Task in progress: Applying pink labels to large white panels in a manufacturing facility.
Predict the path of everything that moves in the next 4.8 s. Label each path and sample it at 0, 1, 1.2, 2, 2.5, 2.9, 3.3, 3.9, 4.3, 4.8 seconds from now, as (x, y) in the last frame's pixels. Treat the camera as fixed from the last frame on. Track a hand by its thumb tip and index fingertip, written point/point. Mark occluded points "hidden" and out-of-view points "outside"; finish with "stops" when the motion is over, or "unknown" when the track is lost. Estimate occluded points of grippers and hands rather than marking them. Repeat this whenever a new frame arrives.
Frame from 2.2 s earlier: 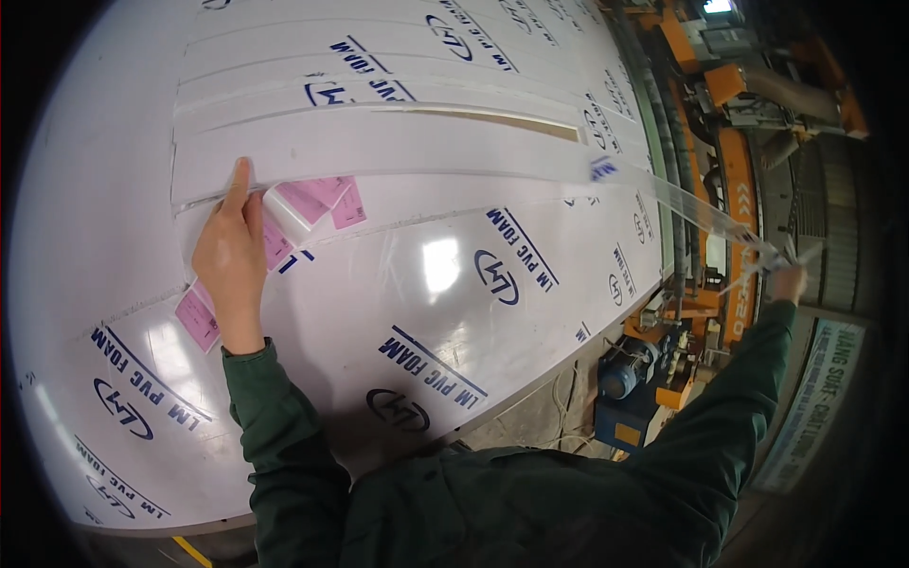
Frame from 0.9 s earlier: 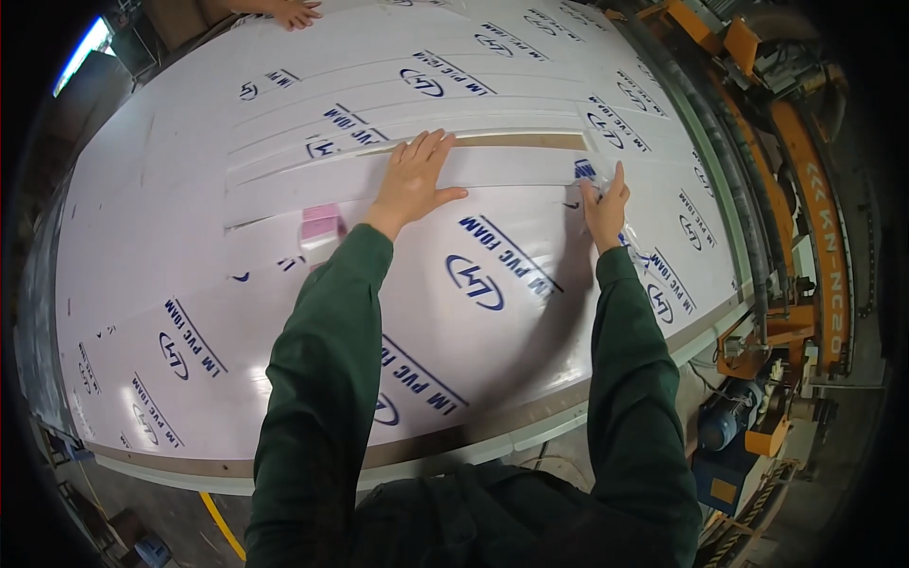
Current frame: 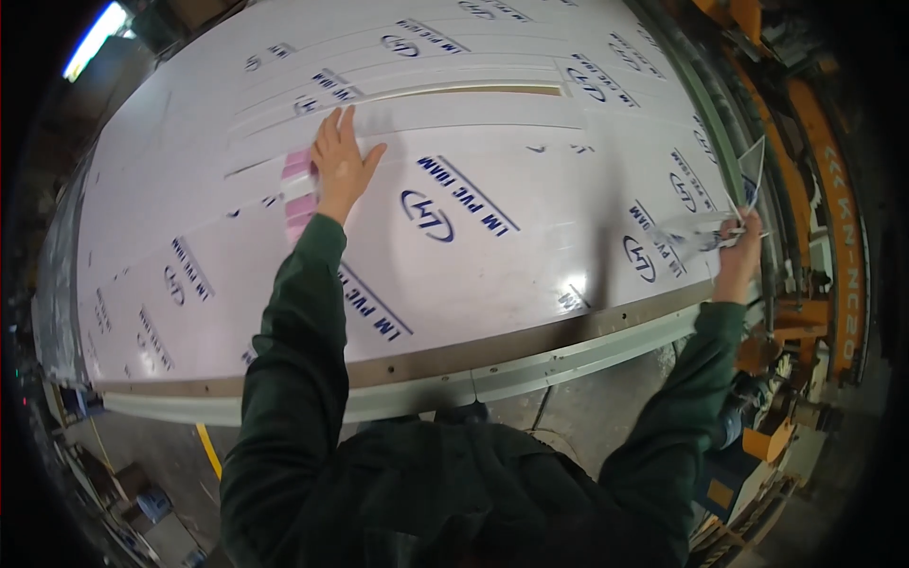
strip of pink labels on backing paper: (298, 195) (298, 195) (325, 201) (343, 287) (352, 253) (360, 262) (356, 263) (327, 297) (342, 261) (352, 266)
clear protective film with blue print: (717, 231) (561, 240) stops
pink label: hidden hidden hidden hidden hidden hidden hidden (340, 260) (344, 178) (371, 116)
left hand: (384, 149)/(354, 114) (328, 227)/(315, 234) (317, 201)/(300, 213) (332, 291)/(329, 277) (316, 264)/(307, 250) (345, 266)/(341, 250) (340, 262)/(338, 255) (338, 283)/(341, 272) (338, 263)/(328, 268) (340, 266)/(327, 280)
right hand: (745, 213)/(742, 212) (599, 232)/(623, 222) (614, 256)/(642, 247) (361, 279)/(365, 267) (377, 255)/(379, 250) (368, 264)/(370, 259) (365, 260)/(366, 255) (346, 275)/(316, 250) (348, 167)/(344, 169) (364, 115)/(364, 110)

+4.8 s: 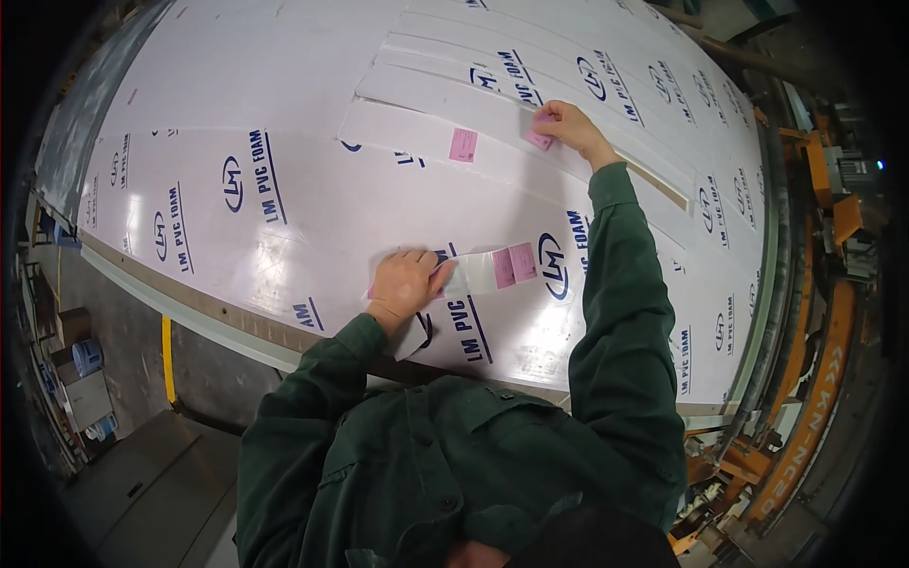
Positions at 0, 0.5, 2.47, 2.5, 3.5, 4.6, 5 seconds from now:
strip of pink labels on backing paper: (462, 273) (466, 273) (424, 296) stops
long white foam panel strip: (523, 162) (523, 162) (246, 141) (247, 138) (246, 150) (233, 161) (233, 161)
long white foam panel strip: hidden hidden (521, 159) (521, 159) (503, 156) (490, 229) (506, 207)
pink label: (540, 132) (534, 135) (473, 142) (474, 141) hidden hidden hidden
left hand: (449, 267)/(429, 273) (449, 268)/(428, 274) (246, 250)/(207, 235) (245, 249)/(206, 234) (247, 238)/(203, 227) (326, 250)/(295, 188) (373, 229)/(358, 214)
right hand: (535, 128)/(534, 120) (525, 134)/(544, 114) (473, 166)/(507, 126) (472, 168)/(507, 128) (415, 152)/(453, 114) (496, 248)/(475, 224) (498, 215)/(492, 196)

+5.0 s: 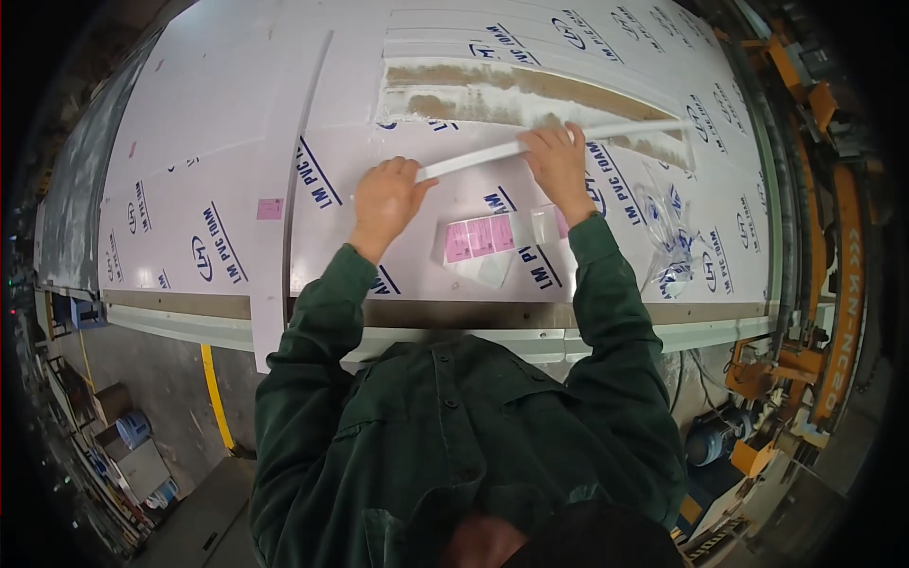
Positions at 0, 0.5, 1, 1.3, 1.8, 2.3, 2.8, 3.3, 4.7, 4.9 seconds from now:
long white foam panel strip: (540, 142) (372, 160) (265, 196) (260, 210) (258, 228) (270, 189) (265, 185) (261, 177) (266, 188) (266, 188)
white foam panel strip with printed film: (537, 64) (537, 64) (537, 64) (537, 64) (537, 64) (537, 64) (537, 64) (547, 69) (534, 98) (534, 98)
pink label: hidden (339, 227) (264, 264) (254, 265) (260, 263) (266, 262) (261, 268) (258, 273) (262, 254) (262, 254)
left hand: (430, 186)/(413, 176) (298, 269)/(315, 289) (252, 312)/(267, 325) (256, 311)/(274, 326) (268, 315)/(285, 329) (255, 308)/(261, 320) (268, 313)/(249, 322) (267, 316)/(246, 320) (428, 235)/(421, 215) (469, 239)/(466, 221)
right hand: (532, 153)/(525, 137) (512, 153)/(522, 162) (479, 158)/(486, 163) (455, 151)/(462, 154) (408, 173)/(415, 172) (480, 72)/(483, 61) (487, 67)/(491, 55) (485, 64)/(507, 42) (527, 204)/(527, 174) (499, 231)/(500, 205)

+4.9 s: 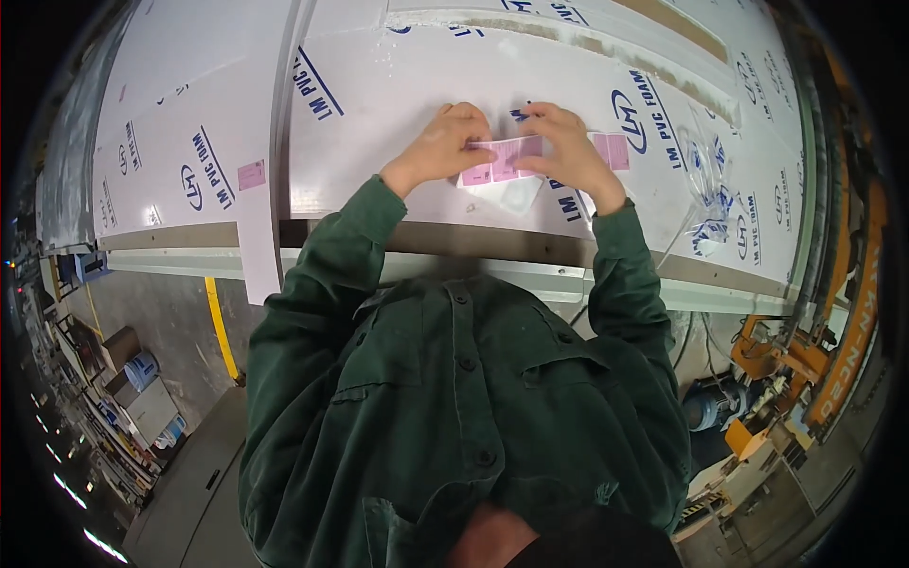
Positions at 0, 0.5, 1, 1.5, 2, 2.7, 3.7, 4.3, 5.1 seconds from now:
strip of pink labels on backing paper: (511, 160) (488, 132) (463, 142) (484, 131) (491, 129) (491, 129) (491, 129) (491, 137) (458, 164)
white foam panel strip with printed film: (585, 20) (585, 20) (585, 20) (585, 20) (566, 22) (570, 29) (546, 50) (554, 47) (554, 47)
pink label: hidden hidden hidden hidden (448, 122) (448, 122) (448, 122) (449, 140) (436, 158)
left hand: (491, 156)/(488, 136) (458, 123)/(447, 128) (445, 131)/(453, 132) (431, 131)/(437, 121) (435, 42)/(435, 15) (396, 24)/(407, 13) (370, 76)/(382, 55) (435, 137)/(428, 128) (437, 147)/(444, 142)
right hand: (526, 151)/(529, 122) (531, 132)/(530, 117) (480, 133)/(456, 108) (492, 92)/(484, 78) (559, 33)/outside (593, 50)/(578, 27) (613, 141)/(615, 128) (554, 246)/(545, 234) (455, 145)/(433, 132)

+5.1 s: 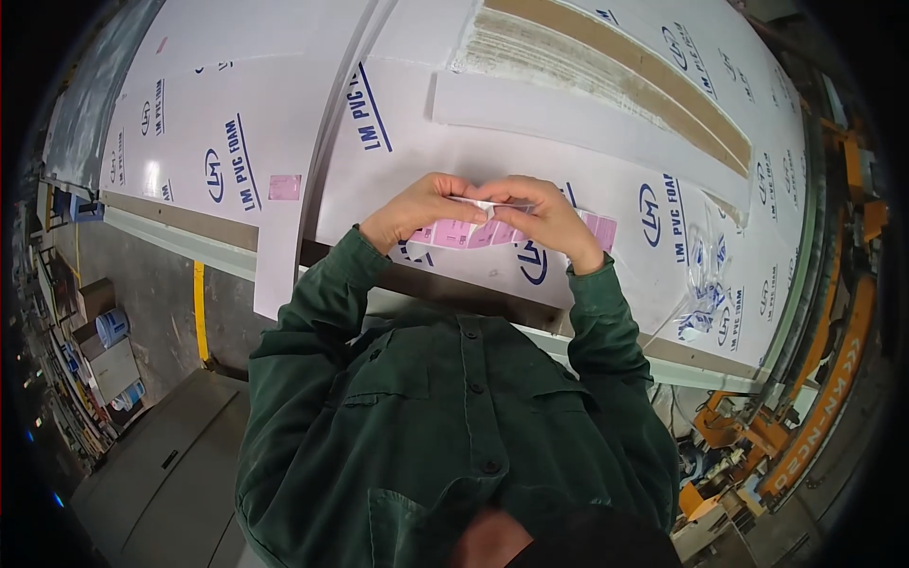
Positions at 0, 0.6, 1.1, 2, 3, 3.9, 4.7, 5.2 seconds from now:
white foam panel strip with printed film: (604, 128) (604, 128) (604, 128) (604, 128) (601, 125) (587, 142) stops
pink label: (480, 227) (455, 13) (594, 72) (540, 114) hidden hidden hidden hidden
left hand: (481, 214)/(487, 209) (463, 166)/(460, 120) (466, 171)/(460, 120) (464, 161)/(461, 116) (455, 129)/(457, 122) (442, 160)/(440, 156) (453, 172)/(444, 160) (453, 179)/(440, 161)
right hand: (498, 217)/(482, 201) (454, 51)/(474, 24) (604, 77)/(613, 68) (527, 111)/(549, 87) (550, 109)/(546, 105) (455, 180)/(454, 180) (468, 164)/(474, 161) (488, 147)/(489, 140)

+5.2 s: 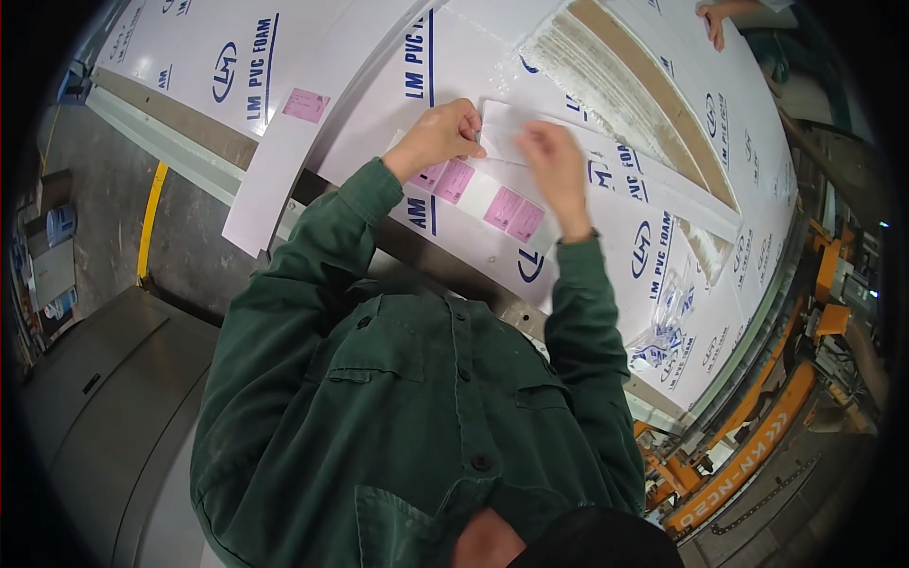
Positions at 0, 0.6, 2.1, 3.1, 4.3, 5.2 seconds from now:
right hand: (530, 139)/(533, 133) (736, 258)/(735, 245) (519, 109)/(522, 110) (520, 107)/(524, 109) (521, 107)/(527, 103) (546, 150)/(549, 144)

